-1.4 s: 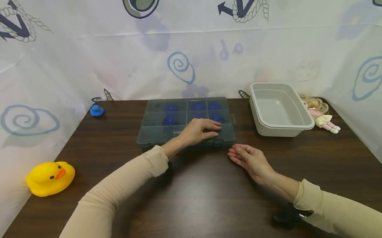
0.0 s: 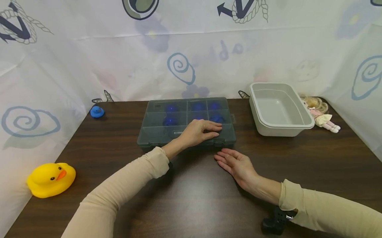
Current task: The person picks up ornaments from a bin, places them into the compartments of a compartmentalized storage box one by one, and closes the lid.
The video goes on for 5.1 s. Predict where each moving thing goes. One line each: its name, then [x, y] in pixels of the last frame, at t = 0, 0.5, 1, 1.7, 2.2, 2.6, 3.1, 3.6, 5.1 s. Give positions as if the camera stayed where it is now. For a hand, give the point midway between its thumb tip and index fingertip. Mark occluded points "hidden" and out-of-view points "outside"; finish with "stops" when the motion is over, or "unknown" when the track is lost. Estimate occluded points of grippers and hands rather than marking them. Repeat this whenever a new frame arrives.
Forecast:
left hand: [215, 131] [215, 131] [215, 132] [209, 131] [154, 134] [152, 136] stops
right hand: [219, 151] [217, 153] [214, 146] [210, 147] [184, 157] [161, 157] [155, 157] stops

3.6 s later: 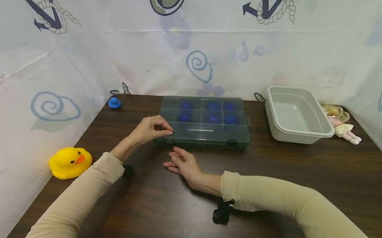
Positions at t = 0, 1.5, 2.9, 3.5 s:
right hand: [168, 152] [169, 152] [162, 144] [161, 144]

